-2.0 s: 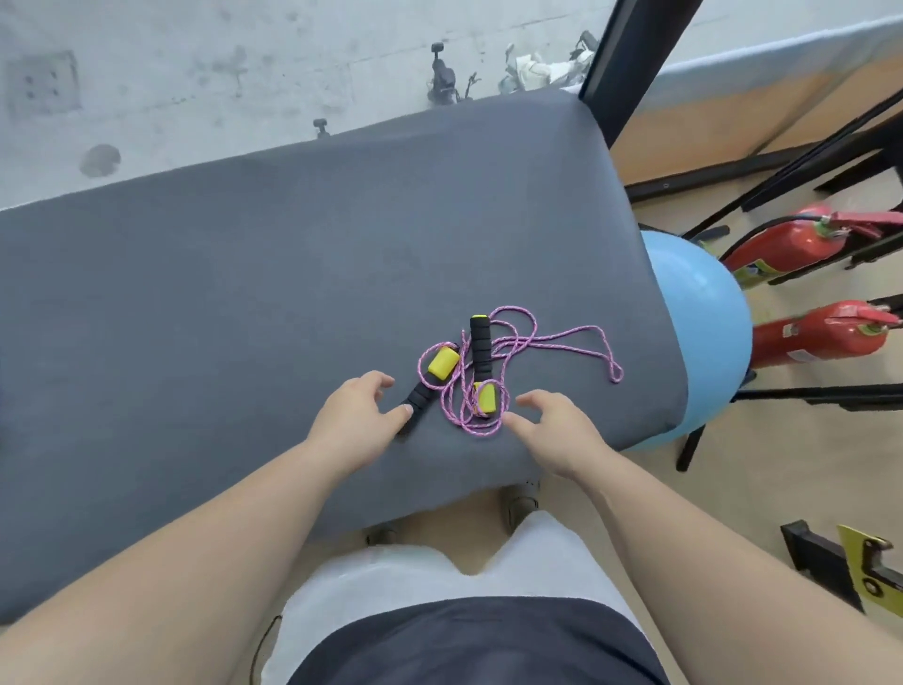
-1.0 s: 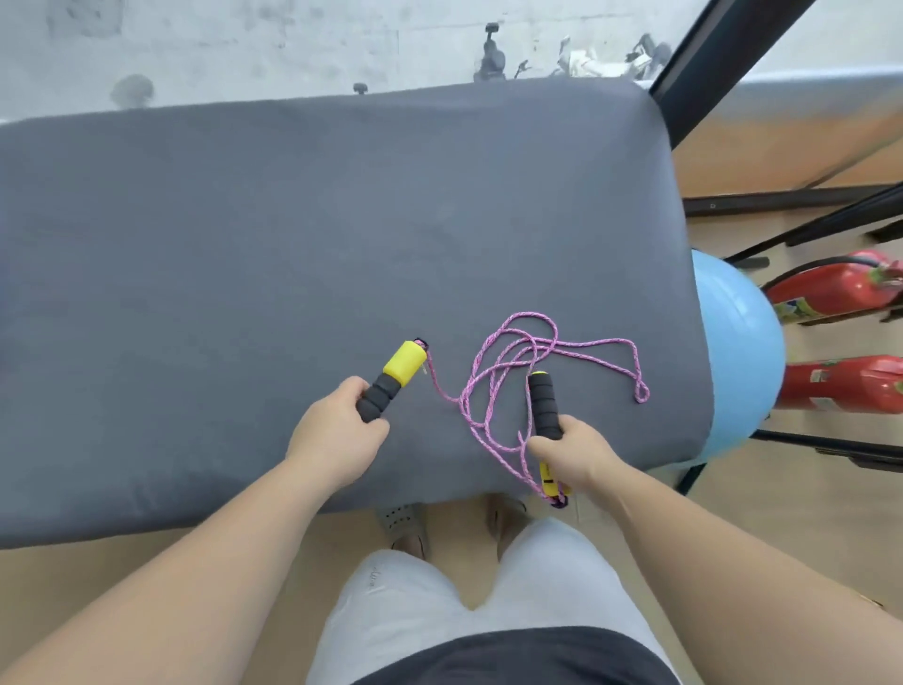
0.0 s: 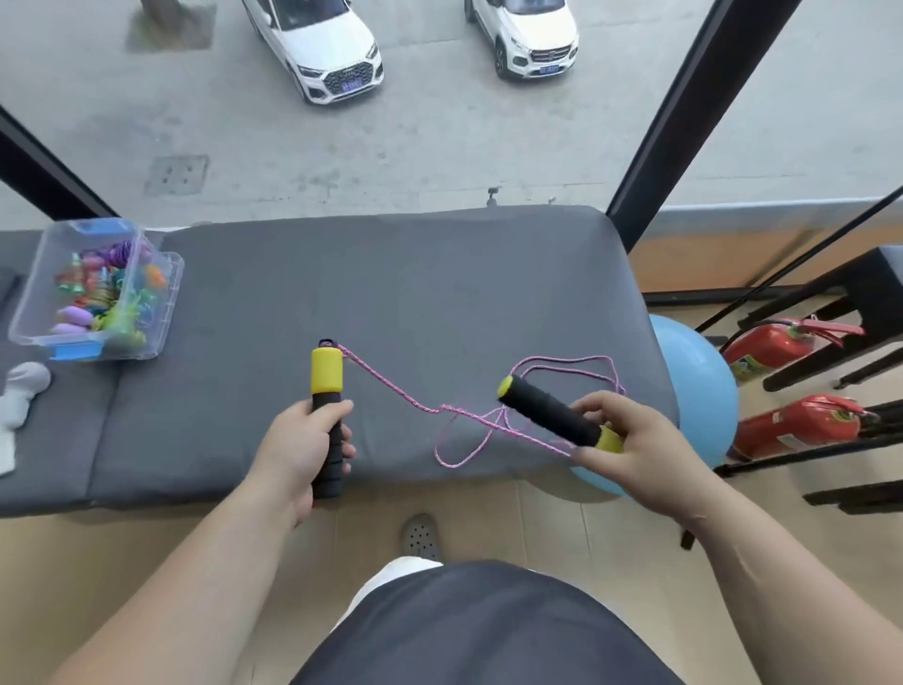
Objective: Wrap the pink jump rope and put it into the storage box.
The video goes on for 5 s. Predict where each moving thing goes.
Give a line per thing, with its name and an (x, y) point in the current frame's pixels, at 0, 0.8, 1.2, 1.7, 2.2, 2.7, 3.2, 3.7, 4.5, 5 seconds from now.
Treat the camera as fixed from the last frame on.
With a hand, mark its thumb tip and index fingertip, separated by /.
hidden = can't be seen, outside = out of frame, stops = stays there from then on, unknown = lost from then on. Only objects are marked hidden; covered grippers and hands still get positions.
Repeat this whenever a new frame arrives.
pink jump rope with black and yellow handles: (473, 414) (663, 615) (657, 615) (597, 571) (598, 561) (604, 575) (619, 572) (573, 509) (540, 484) (527, 510)
left hand: (351, 405)/(340, 418) (633, 673)/(613, 610) (633, 668)/(600, 600) (535, 570)/(548, 536) (564, 602)/(545, 549) (561, 618)/(562, 551) (615, 626)/(615, 539) (624, 525)/(603, 484) (611, 481)/(572, 457) (589, 509)/(553, 464)
right hand: (577, 454)/(564, 421) outside/(644, 500) (746, 626)/(688, 586) (662, 604)/(634, 512) (687, 552)/(676, 586) (693, 528)/(712, 568) (684, 528)/(666, 550) (601, 528)/(598, 517) (599, 552)/(572, 508) (608, 546)/(579, 502)

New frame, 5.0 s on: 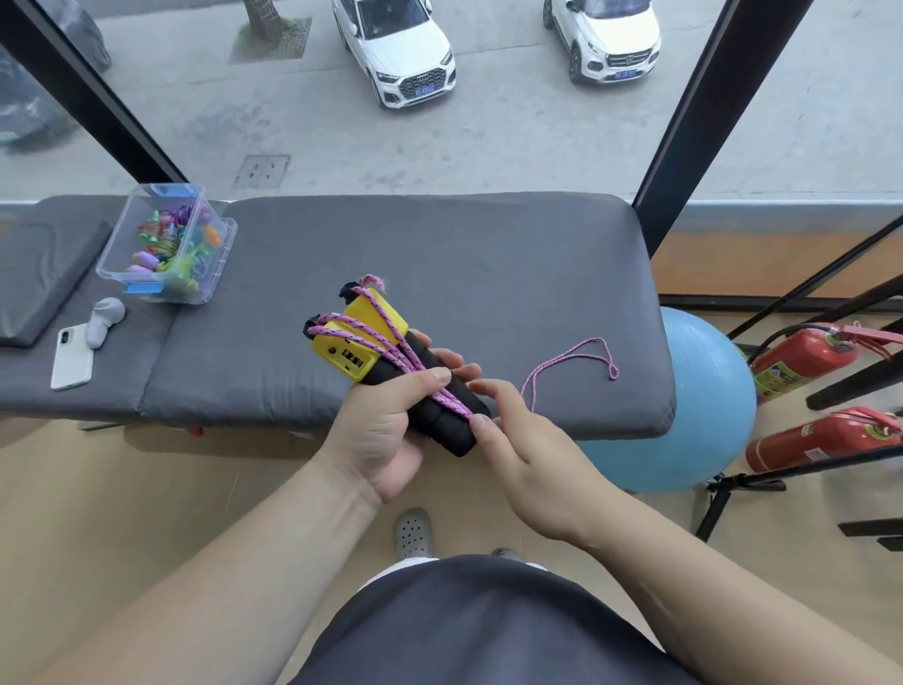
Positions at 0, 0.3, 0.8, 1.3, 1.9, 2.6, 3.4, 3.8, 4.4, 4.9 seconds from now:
pink jump rope with black and yellow handles: (399, 367) (404, 368) (416, 376) (429, 436) (444, 465) (453, 448) (483, 427) stops
left hand: (454, 377)/(434, 341) (457, 386)/(448, 349) (481, 393)/(459, 366) (454, 473)/(449, 361) (449, 504)/(449, 440) (465, 479)/(472, 425) (496, 457)/(468, 410) (468, 448)/(465, 412) (476, 456)/(477, 411) (490, 465)/(471, 427)
right hand: (473, 414)/(466, 387) (470, 418)/(457, 390) (459, 440)/(468, 403) (502, 429)/(494, 410) (498, 472)/(483, 442) (507, 458)/(490, 411) (533, 440)/(509, 397) (523, 445)/(515, 391) (523, 404)/(502, 405) (549, 377)/(523, 376)

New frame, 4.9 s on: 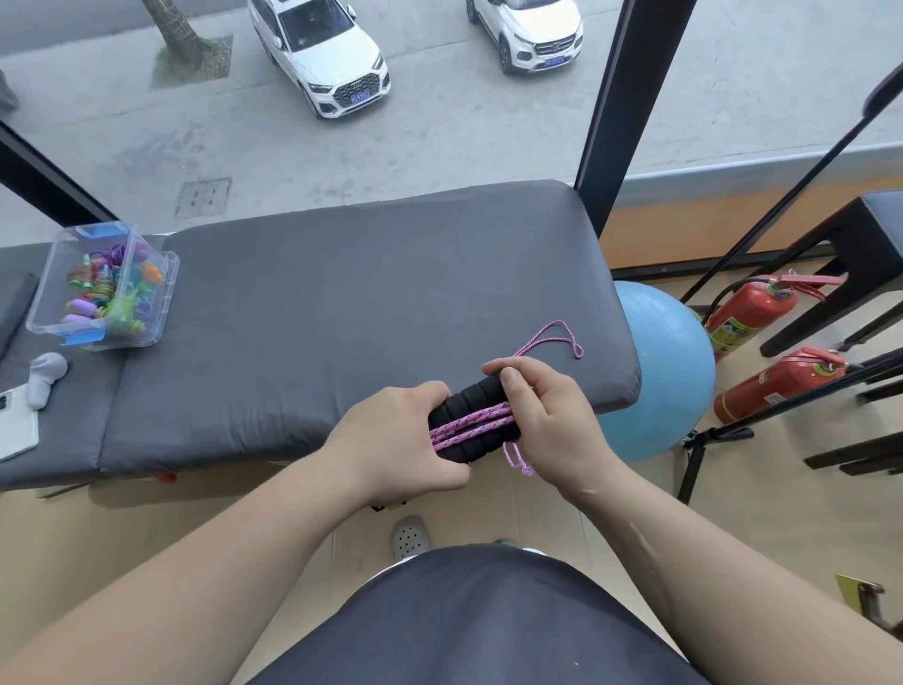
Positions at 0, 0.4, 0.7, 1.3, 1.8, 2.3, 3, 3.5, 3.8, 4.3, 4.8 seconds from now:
pink jump rope with black and yellow handles: (449, 432) (463, 414) (453, 421) (457, 442) (456, 435) (461, 443) (449, 459) (447, 461) (439, 416) (448, 401) (461, 465)
left hand: (462, 466)/(439, 431) (479, 436)/(469, 390) (481, 456)/(468, 394) (468, 466)/(470, 414) (478, 460)/(475, 415) (470, 468)/(492, 422) (445, 478)/(471, 436) (443, 487)/(471, 443) (437, 437)/(450, 395) (470, 422)/(454, 378) (471, 501)/(486, 448)
right hand: (508, 370)/(483, 372) (523, 359)/(496, 364) (518, 368)/(495, 370) (505, 407)/(511, 407) (536, 429)/(554, 441) (538, 416)/(528, 410) (528, 386)/(527, 392) (514, 373)/(537, 389) (503, 391)/(535, 409) (533, 449)/(559, 464) (514, 406)/(528, 411)

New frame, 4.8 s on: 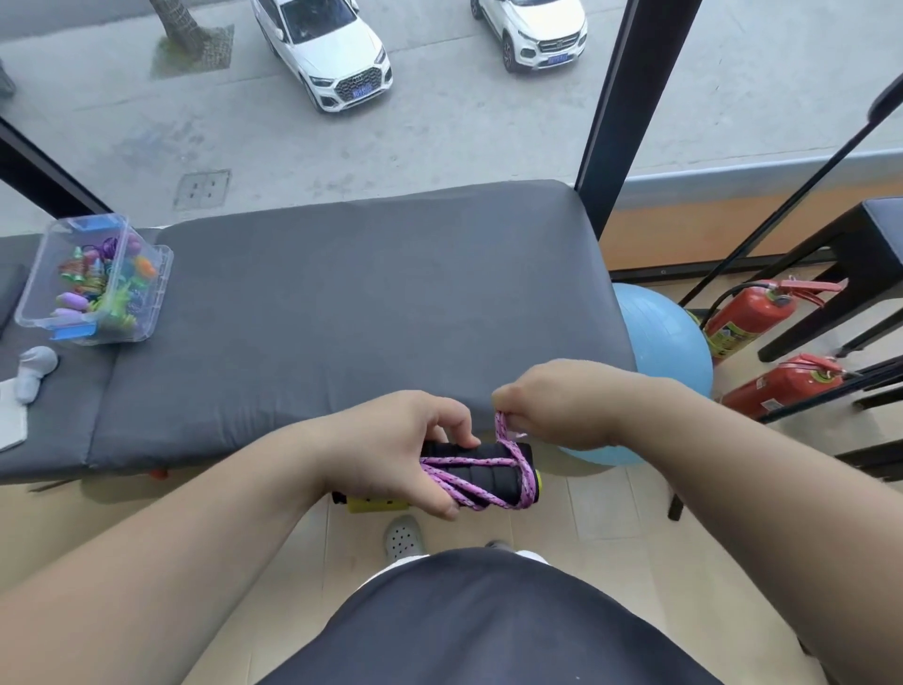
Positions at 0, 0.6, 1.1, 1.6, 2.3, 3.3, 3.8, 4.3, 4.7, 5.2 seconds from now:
pink jump rope with black and yellow handles: (449, 475) (462, 403) (462, 413) (360, 360) (286, 239) (286, 247) (290, 256) (289, 264) (299, 251) (277, 208)
left hand: (457, 513)/(474, 458) (486, 435)/(468, 394) (476, 443)/(481, 391) (351, 373)/(374, 339) (290, 247)/(290, 230) (305, 261)/(282, 250) (258, 247)/(273, 227) (302, 276)/(292, 265) (318, 251)/(300, 253) (255, 167)/(312, 203)
right hand: (504, 413)/(519, 418) (528, 412)/(554, 429) (516, 412)/(528, 417) (410, 305)/(422, 312) (337, 254)/(352, 266) (326, 241)/(340, 249) (345, 265)/(348, 270) (321, 237)/(322, 238) (326, 240)/(334, 254) (321, 213)/(326, 222)

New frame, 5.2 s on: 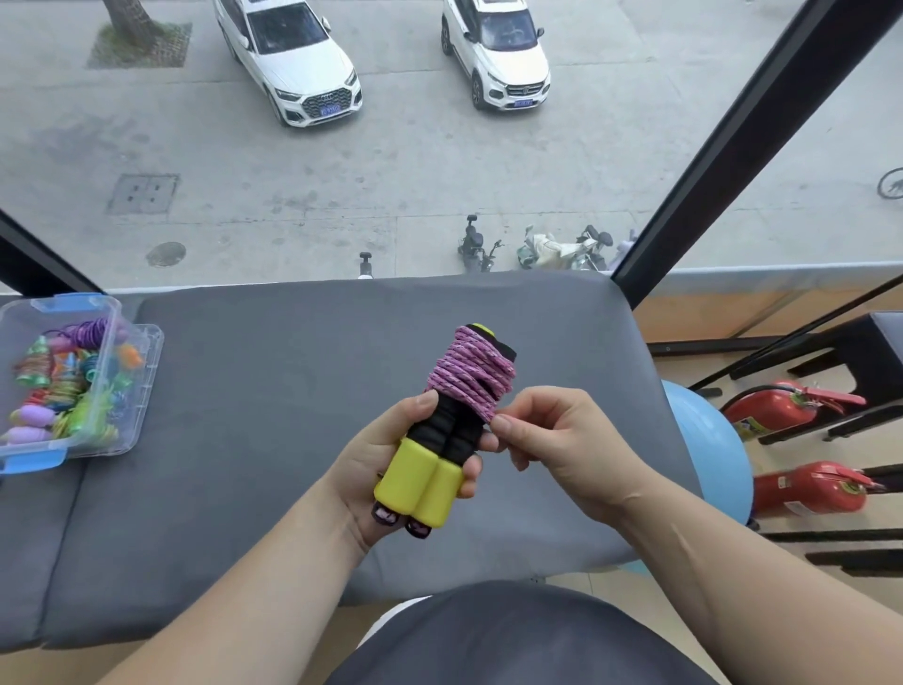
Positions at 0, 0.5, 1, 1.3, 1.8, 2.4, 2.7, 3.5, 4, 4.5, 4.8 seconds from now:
pink jump rope with black and yellow handles: (447, 425) (451, 415) (480, 419) (482, 424) (478, 435) (468, 435) (465, 436) (470, 422) (465, 428) (477, 469) (450, 507)
left hand: (456, 404)/(497, 422) (430, 382)/(491, 401) (456, 396)/(509, 401) (468, 380)/(513, 418) (465, 384)/(506, 424) (457, 387)/(500, 414) (460, 398)/(495, 425) (466, 384)/(504, 403) (466, 383)/(499, 403) (472, 408)/(489, 425) (443, 441)/(463, 468)
right hand: (493, 423)/(502, 436) (484, 404)/(489, 406) (472, 402)/(470, 401) (484, 401)/(497, 404) (485, 410)/(485, 385) (478, 406)/(487, 399) (476, 404)/(494, 412) (488, 369)/(495, 383) (486, 406)/(477, 368) (492, 428)/(501, 419) (474, 454)/(485, 450)

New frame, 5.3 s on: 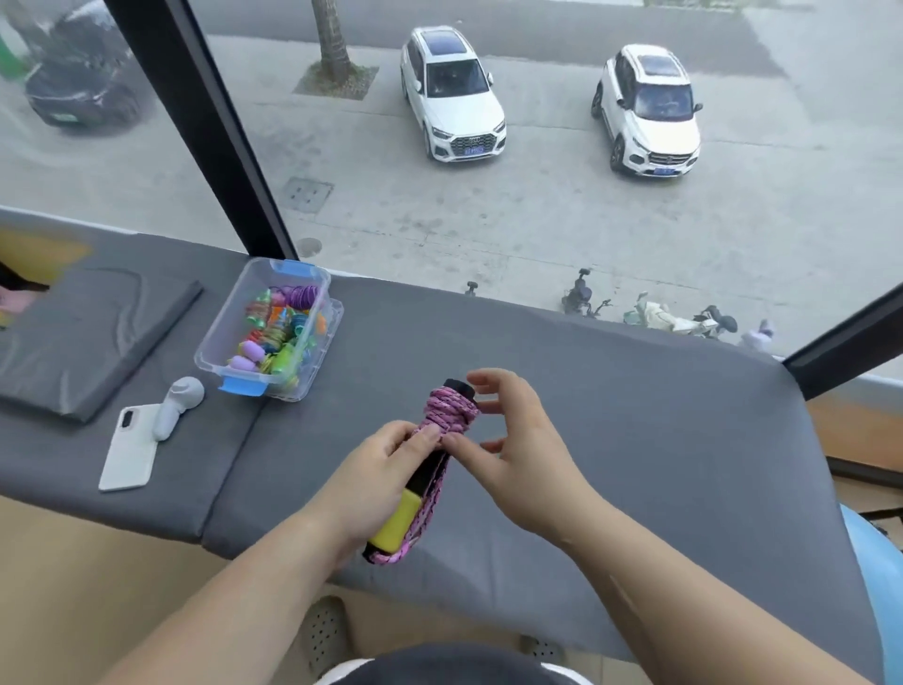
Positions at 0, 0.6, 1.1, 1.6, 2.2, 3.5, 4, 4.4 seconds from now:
pink jump rope with black and yellow handles: (423, 470) (202, 373) (222, 323) (205, 275) (225, 286) (311, 332) stops
clear storage box with blue latches: (267, 329) (267, 329) (267, 329) (260, 319) (263, 329) (276, 336) (335, 383) (344, 397)
clear box lid with blue handle: (282, 343) (282, 343) (282, 343) (282, 343) (282, 343) (355, 302) (332, 344) (319, 360)
left hand: (439, 421)/(444, 442) (213, 354)/(245, 364) (192, 313)/(196, 316) (174, 321)/(182, 318) (188, 341)/(181, 329) (198, 355)/(192, 341) (276, 364)/(280, 378) (291, 367)/(289, 364)
right hand: (443, 437)/(462, 383) (187, 379)/(259, 313) (206, 329)/(257, 309) (212, 290)/(241, 279) (232, 289)/(255, 289) (362, 326)/(370, 328) (282, 368)/(318, 348) (295, 364)/(312, 354)

